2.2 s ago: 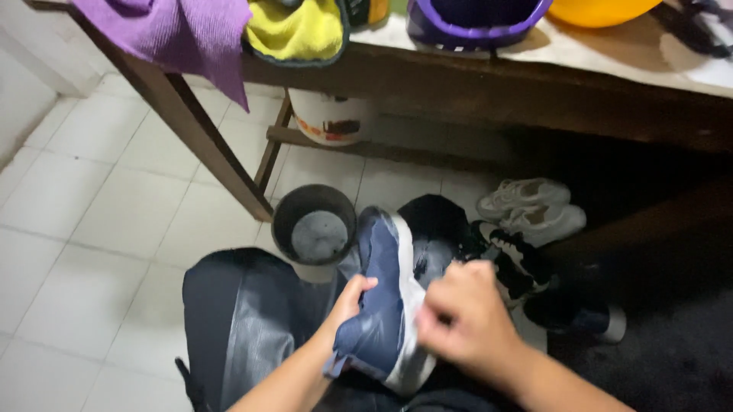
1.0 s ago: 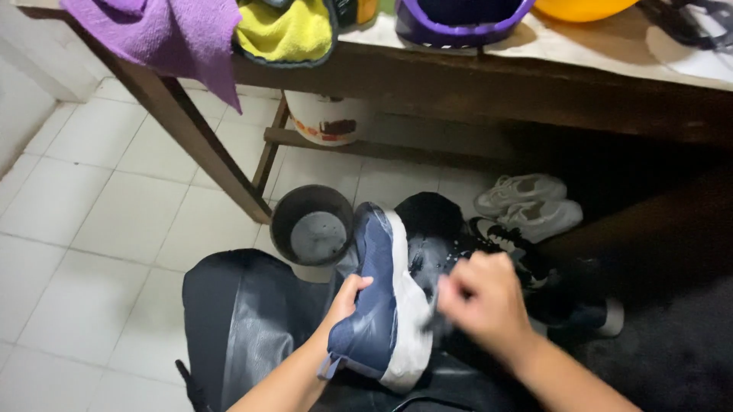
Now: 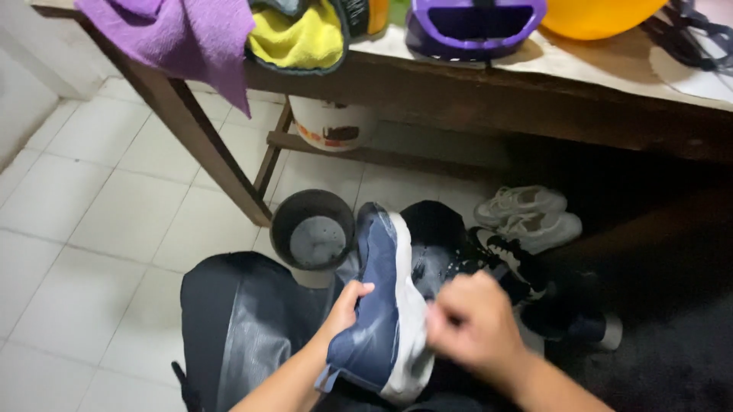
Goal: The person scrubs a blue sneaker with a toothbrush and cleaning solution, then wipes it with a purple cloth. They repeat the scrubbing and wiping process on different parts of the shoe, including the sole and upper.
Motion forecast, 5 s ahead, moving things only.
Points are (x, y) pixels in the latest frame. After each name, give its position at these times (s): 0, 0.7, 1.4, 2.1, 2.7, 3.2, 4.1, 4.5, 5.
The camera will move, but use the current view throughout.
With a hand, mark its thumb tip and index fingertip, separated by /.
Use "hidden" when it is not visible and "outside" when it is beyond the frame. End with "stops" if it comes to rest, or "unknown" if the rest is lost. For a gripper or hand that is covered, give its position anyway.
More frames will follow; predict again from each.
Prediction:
blue sneaker with white sole: (384, 304) (385, 309) (385, 303) (382, 308) (377, 309) (379, 308) (375, 304) (381, 298) (396, 260)
black toothbrush: hidden (441, 288) (425, 309) (423, 290) (433, 334) (447, 340) (436, 331) (436, 309) (458, 277)
left hand: (371, 285)/(376, 291) (380, 283)/(381, 292) (382, 282)/(384, 295) (377, 287)/(379, 300) (366, 298)/(365, 298) (371, 307)/(368, 291) (362, 287)/(366, 294) (368, 287)/(371, 298) (368, 280)/(390, 217)
right hand: (429, 310)/(453, 326) (431, 268)/(451, 277) (410, 287)/(433, 295) (416, 269)/(434, 279) (409, 327)/(434, 338) (433, 321)/(457, 337) (437, 300)/(460, 321) (434, 280)/(454, 300) (453, 253)/(475, 268)

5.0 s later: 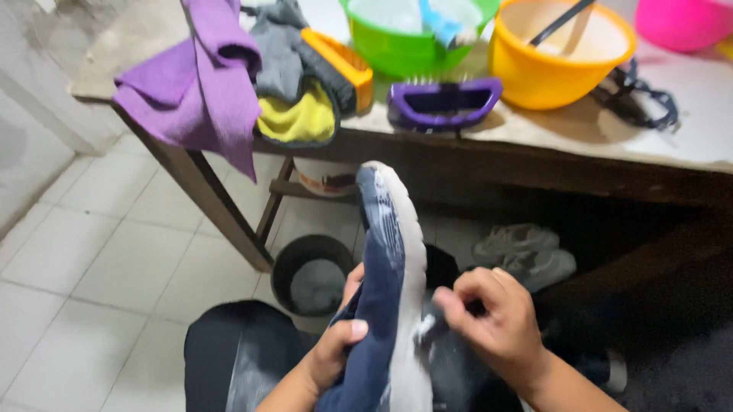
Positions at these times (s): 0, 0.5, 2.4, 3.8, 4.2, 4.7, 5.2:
blue sneaker with white sole: (387, 303) (437, 155) (307, 278) (215, 294) (212, 285) (239, 295) (300, 301)
black toothbrush: (447, 318) (635, 13) (593, 35) stops
purple cloth: (197, 97) (197, 97) (347, 304) (366, 313) (301, 326) (354, 347) (331, 306)
left hand: (360, 323)/(382, 261) (408, 175)/(365, 79) (299, 372)/(291, 281) (191, 307)/(161, 257) (220, 323)/(181, 264) (225, 317)/(201, 271) (288, 323)/(311, 330)
right hand: (439, 295)/(460, 309) (578, 18)/(593, 29) (388, 330)/(356, 297) (412, 337)/(381, 320) (314, 379)/(279, 349) (386, 384)/(350, 370) (330, 313)/(314, 314)

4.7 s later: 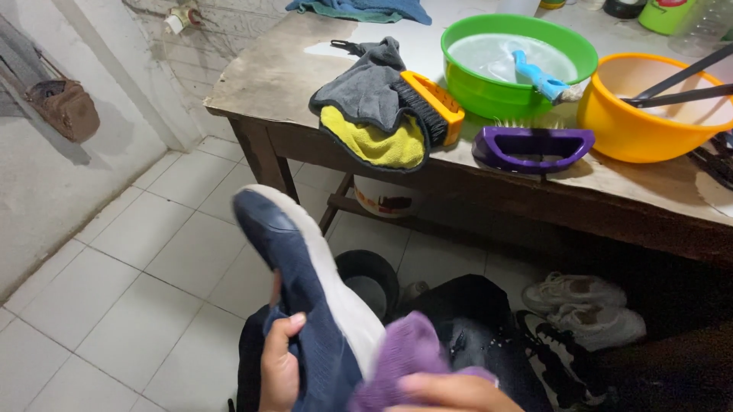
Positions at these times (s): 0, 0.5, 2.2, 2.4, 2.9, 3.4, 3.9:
blue sneaker with white sole: (312, 298) (359, 313) hidden (347, 308) (352, 261) (340, 294) (260, 179)
purple cloth: (412, 366) (399, 321) (487, 366) (444, 378) (365, 323) (437, 320) (335, 94)
left hand: (300, 315)/(281, 270) (346, 332)/(367, 343) unknown
right hand: (450, 406)/(412, 387) (408, 328)/(390, 326) (504, 353)/(479, 327) (446, 402)/(433, 349) (402, 353)/(386, 294) (443, 336)/(434, 288) (340, 49)/(351, 3)

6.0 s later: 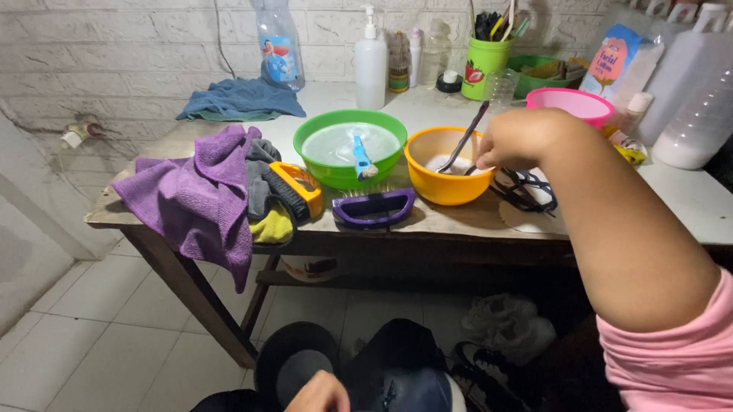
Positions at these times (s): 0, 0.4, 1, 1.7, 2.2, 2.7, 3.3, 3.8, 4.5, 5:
blue sneaker with white sole: (415, 394) (389, 395) (325, 401) outside outside outside outside outside outside outside
black toothbrush: (474, 167) (483, 136) (498, 144) (418, 362) (417, 379) (403, 388) (393, 402) (400, 402) outside outside
left hand: outside/(349, 404) (345, 406)/(356, 399) (317, 391)/(307, 393) outside outside outside outside outside outside outside
right hand: (479, 165)/(478, 167) (498, 130)/(491, 134) (507, 160)/(496, 153) (377, 381)/(410, 398) (362, 408)/outside outside (372, 394)/(394, 407) (381, 391)/(400, 406) (375, 401)/outside (381, 404)/outside

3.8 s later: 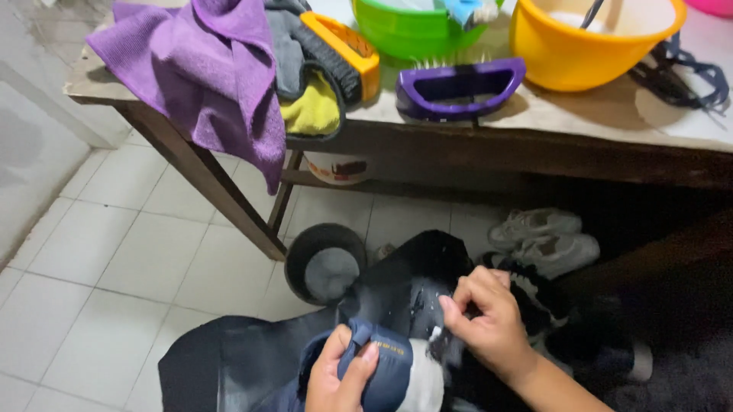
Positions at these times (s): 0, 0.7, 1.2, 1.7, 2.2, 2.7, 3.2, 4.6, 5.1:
blue sneaker with white sole: (387, 371) (377, 375) (374, 373) (374, 371) (372, 379) (365, 369) (367, 373) stops
black toothbrush: (456, 325) (451, 349) (453, 360) (453, 365) (444, 362) (440, 375) (443, 347) (455, 311) (456, 331)
left hand: (373, 348)/(362, 365) (378, 351)/(363, 369) (373, 341)/(366, 357) (372, 345)/(358, 365) (374, 342)/(362, 361) (372, 331)/(356, 355) (369, 333)/(355, 356) (360, 341)/(346, 361) (363, 340)/(346, 361)
right hand: (438, 315)/(460, 331) (431, 323)/(453, 338) (436, 325)/(458, 342) (434, 330)/(460, 347) (429, 319)/(451, 334) (420, 328)/(446, 340) (420, 320)/(443, 330) (436, 311)/(458, 327) (440, 319)/(463, 339)

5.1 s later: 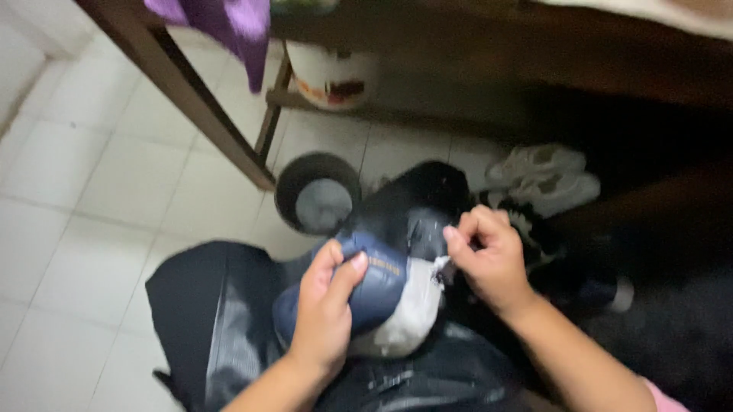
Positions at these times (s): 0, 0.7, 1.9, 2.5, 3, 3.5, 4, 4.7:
blue sneaker with white sole: (366, 298) (364, 294) (364, 299) (358, 291) (357, 293) (361, 294) (417, 256) (394, 281)
black toothbrush: (460, 254) (455, 284) (447, 258) (452, 270) (457, 275) (459, 274) (527, 219) (502, 231)
left hand: (361, 260)/(343, 280) (359, 257)/(339, 281) (364, 257)/(341, 283) (360, 253)/(345, 278) (357, 252)/(347, 275) (359, 252)/(347, 275) (442, 211)/(432, 202) (400, 248)/(399, 239)
right hand: (445, 242)/(467, 262) (438, 247)/(460, 266) (427, 241)/(454, 254) (422, 256)/(449, 269) (438, 246)/(462, 268) (438, 243)/(463, 265) (492, 203)/(516, 221) (474, 214)/(496, 230)

